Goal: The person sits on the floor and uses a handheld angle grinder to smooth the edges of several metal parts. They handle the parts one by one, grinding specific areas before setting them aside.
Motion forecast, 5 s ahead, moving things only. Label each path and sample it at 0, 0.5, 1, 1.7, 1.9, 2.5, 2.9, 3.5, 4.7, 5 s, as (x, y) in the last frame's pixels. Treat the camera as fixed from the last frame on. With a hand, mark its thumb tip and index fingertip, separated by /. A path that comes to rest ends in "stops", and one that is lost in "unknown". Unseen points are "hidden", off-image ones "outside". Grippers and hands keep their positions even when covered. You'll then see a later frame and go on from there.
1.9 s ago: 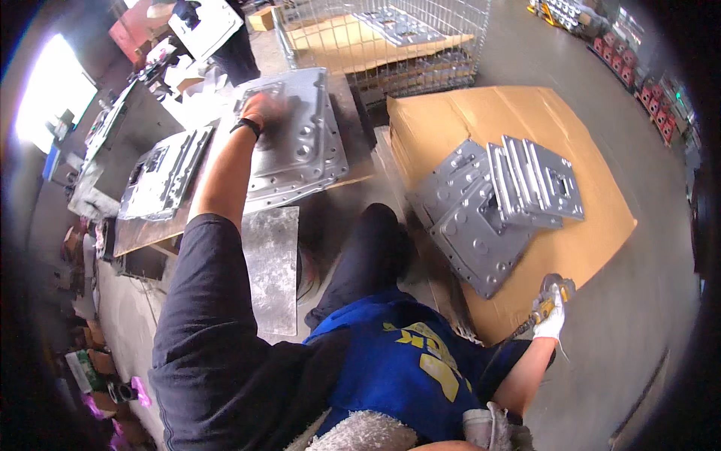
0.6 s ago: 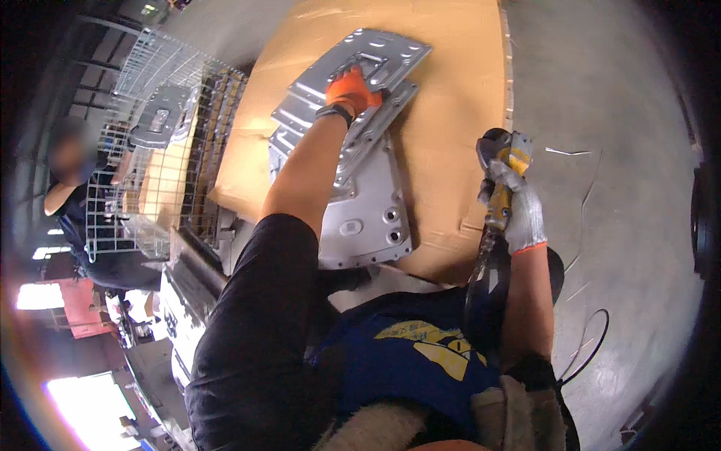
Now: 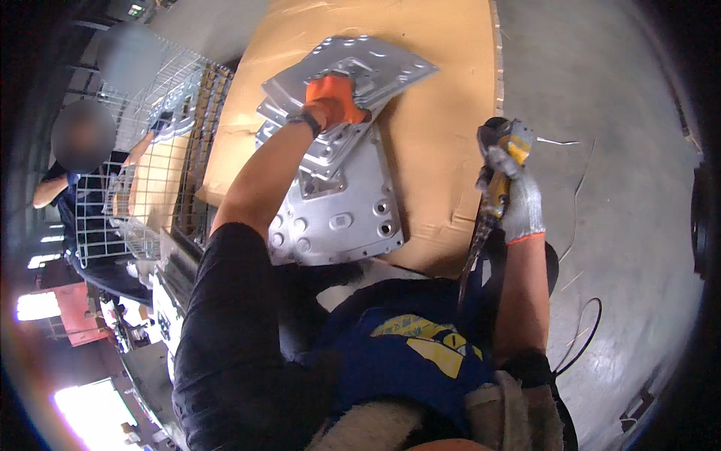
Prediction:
yellow pneumatic angle grinder: (506, 160) (516, 174) (496, 186) (438, 202) (429, 206) (416, 207) (394, 218) (409, 214) (401, 210) (417, 202)
gray metal cover plate: (349, 79) (332, 190) (334, 185) (311, 210) (316, 219) stops
left hand: (359, 115)/(348, 93) (280, 190)/(296, 172) (367, 187)/(346, 172) (379, 221)/(371, 198) (418, 257)/(425, 238) (435, 254)/(437, 221) (404, 233)/(423, 218) (413, 225)/(436, 220) (398, 224)/(433, 222) (424, 220)/(442, 219)
right hand: (496, 155)/(492, 155) (510, 163)/(506, 159) (484, 184)/(483, 182) (425, 213)/(428, 207) (413, 220)/(420, 211) (405, 226)/(411, 213) (391, 239)/(400, 225) (398, 240)/(417, 219) (401, 225)/(413, 215) (410, 225)/(421, 211)

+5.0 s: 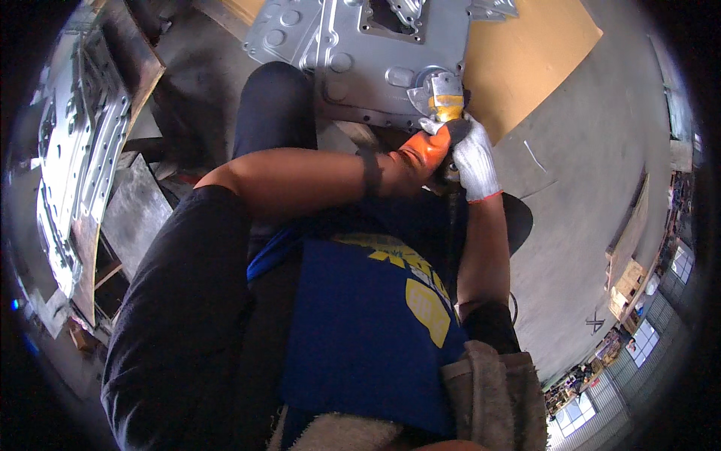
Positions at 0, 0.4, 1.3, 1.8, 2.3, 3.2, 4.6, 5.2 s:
yellow pneumatic angle grinder: (447, 107) (447, 111) (442, 108) (438, 106) (441, 107) (533, 117) (510, 119) (532, 141)
gray metal cover plate: (392, 50) (392, 50) (392, 50) (392, 50) (392, 50) (410, 23) (56, 148) hidden
left hand: (460, 128)/(461, 137) (455, 128)/(464, 137) (447, 121)/(462, 131) (462, 159)/(464, 137) (462, 141)/(464, 131) (426, 35)/(390, 21) (55, 138)/(44, 137) outside
right hand: (431, 120)/(437, 115) (422, 127)/(438, 120) (420, 122)/(434, 118) (425, 120)/(434, 116) (433, 120)/(438, 118) (537, 112)/(524, 104) (510, 108)/(500, 101) (538, 135)/(525, 128)

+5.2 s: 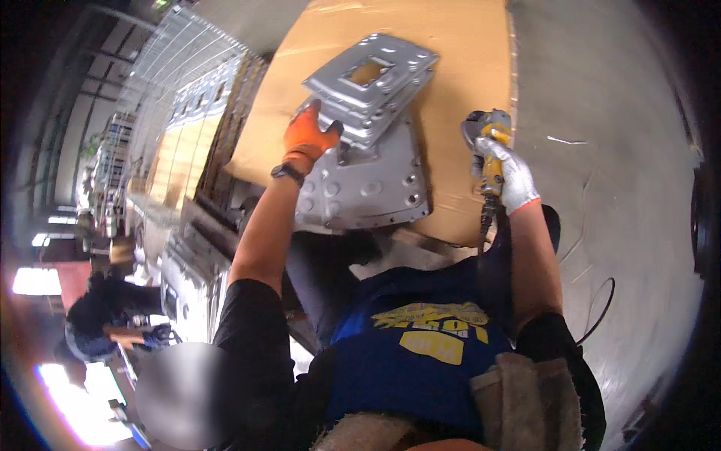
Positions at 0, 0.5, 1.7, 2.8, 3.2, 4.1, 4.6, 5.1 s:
yellow pneumatic angle grinder: (491, 149) (513, 136) (510, 146) (495, 148) (493, 144) (439, 153) (424, 159) (433, 152)
gray metal cover plate: (370, 72) (371, 73) (354, 134) (359, 133) (368, 141) (362, 147) stops
left hand: (341, 125)/(317, 102) (399, 98)/(382, 78) (317, 175)/(338, 143) (362, 145)/(348, 128) (364, 150)/(357, 133) (451, 172)/(452, 156) (451, 173)/(448, 161) (447, 164)/(452, 163)
right hand: (487, 142)/(482, 145) (500, 129)/(496, 140) (503, 136)/(500, 139) (482, 151)/(481, 151) (489, 150)/(483, 150) (435, 176)/(434, 163) (423, 180)/(423, 167) (432, 172)/(433, 163)

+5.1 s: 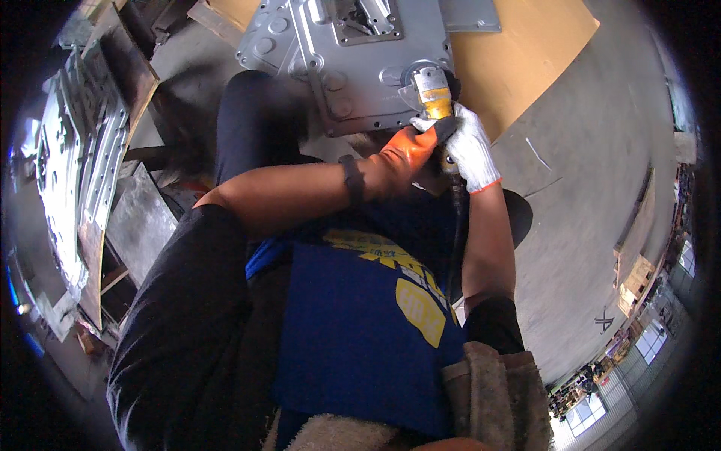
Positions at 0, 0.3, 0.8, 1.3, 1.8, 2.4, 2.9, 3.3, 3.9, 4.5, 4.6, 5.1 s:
yellow pneumatic angle grinder: (436, 101) (404, 99) (413, 100) (440, 122) (428, 112) (422, 116) (433, 110) (432, 109) (432, 115) (430, 106) (432, 108) (424, 104)
left hand: (451, 132)/(450, 129) (424, 162)/(437, 137) (418, 168)/(426, 139) (451, 152)/(461, 156) (447, 137)/(453, 135) (448, 136)/(452, 137) (448, 133)/(453, 136) (451, 131)/(455, 135) (456, 142)/(459, 136) (446, 136)/(458, 133) (447, 138)/(458, 133) (446, 144)/(454, 126)
right hand: (422, 121)/(426, 110) (413, 130)/(414, 127) (407, 130)/(411, 124) (423, 132)/(429, 117) (409, 134)/(420, 120) (407, 140)/(418, 122) (415, 133)/(427, 119) (412, 133)/(421, 117) (413, 138)/(421, 122) (413, 132)/(424, 116) (412, 130)/(422, 116) (407, 131)/(418, 118)

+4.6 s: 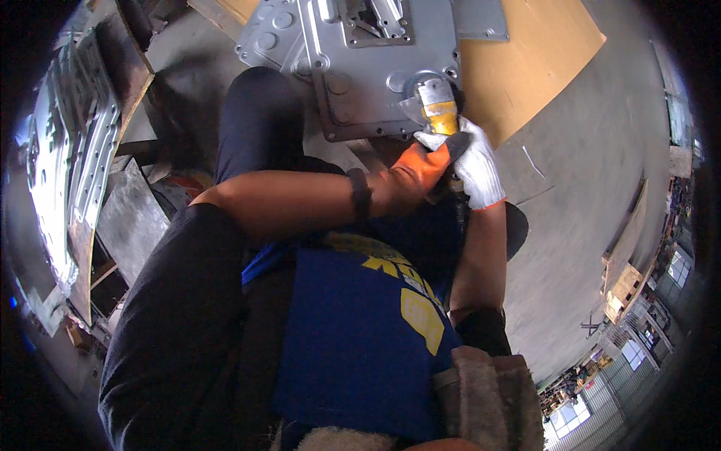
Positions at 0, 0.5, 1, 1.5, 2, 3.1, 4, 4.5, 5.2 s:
yellow pneumatic angle grinder: (440, 114) (433, 110) (436, 104) (464, 122) (514, 154) (533, 166) (514, 140) (502, 145) (523, 176)
gray metal cover plate: (383, 58) (383, 58) (383, 58) (383, 58) (383, 58) (394, 44) (32, 226) hidden (29, 224)
left hand: (454, 146)/(463, 141) (452, 152)/(461, 134) (448, 166)/(452, 141) (432, 181)/(457, 177) (387, 112)/(399, 96) (422, 59)/(384, 42) (37, 129)/(39, 129) (30, 159)/(33, 159) outside
right hand: (420, 134)/(430, 121) (414, 135)/(425, 122) (419, 127)/(433, 124) (446, 133)/(445, 134) (530, 143)/(524, 139) (550, 154)/(546, 144) (526, 123)/(519, 114) (516, 126)/(508, 117) (539, 162)/(536, 155)

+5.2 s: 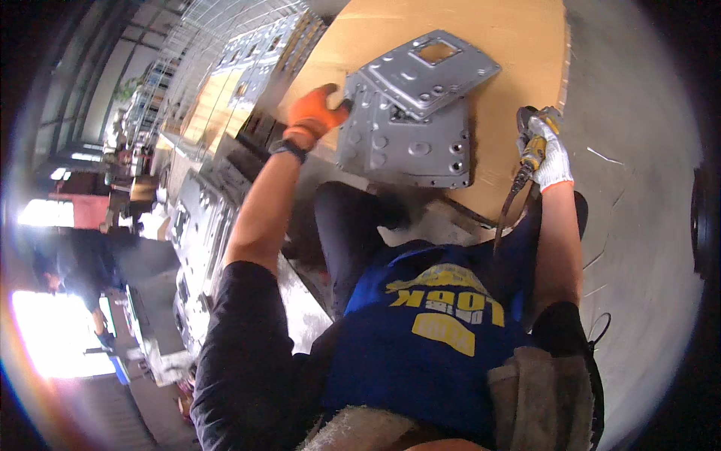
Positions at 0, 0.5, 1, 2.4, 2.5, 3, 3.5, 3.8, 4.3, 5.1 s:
yellow pneumatic angle grinder: (537, 142) (571, 129) (562, 114) (512, 155) (507, 154) (486, 159) (473, 159) (473, 158) (478, 155) (482, 160)
gray metal cover plate: (430, 72) (429, 76) (432, 88) (425, 140) stops
left hand: (349, 106)/(333, 87) (429, 84)/(423, 64) (427, 80)/(423, 71) (504, 192)/(508, 186) (511, 184)/(520, 167) (511, 201)/(510, 170) (487, 162)/(508, 174) (484, 156)/(505, 167) (487, 160)/(503, 167) (492, 162)/(510, 171)
right hand: (535, 122)/(535, 120) (568, 115)/(563, 122) (559, 103)/(553, 108) (503, 163)/(504, 161) (498, 163)/(497, 160) (483, 171)/(480, 169) (472, 174)/(474, 172) (471, 172)/(472, 169) (478, 163)/(477, 166) (477, 180)/(482, 173)

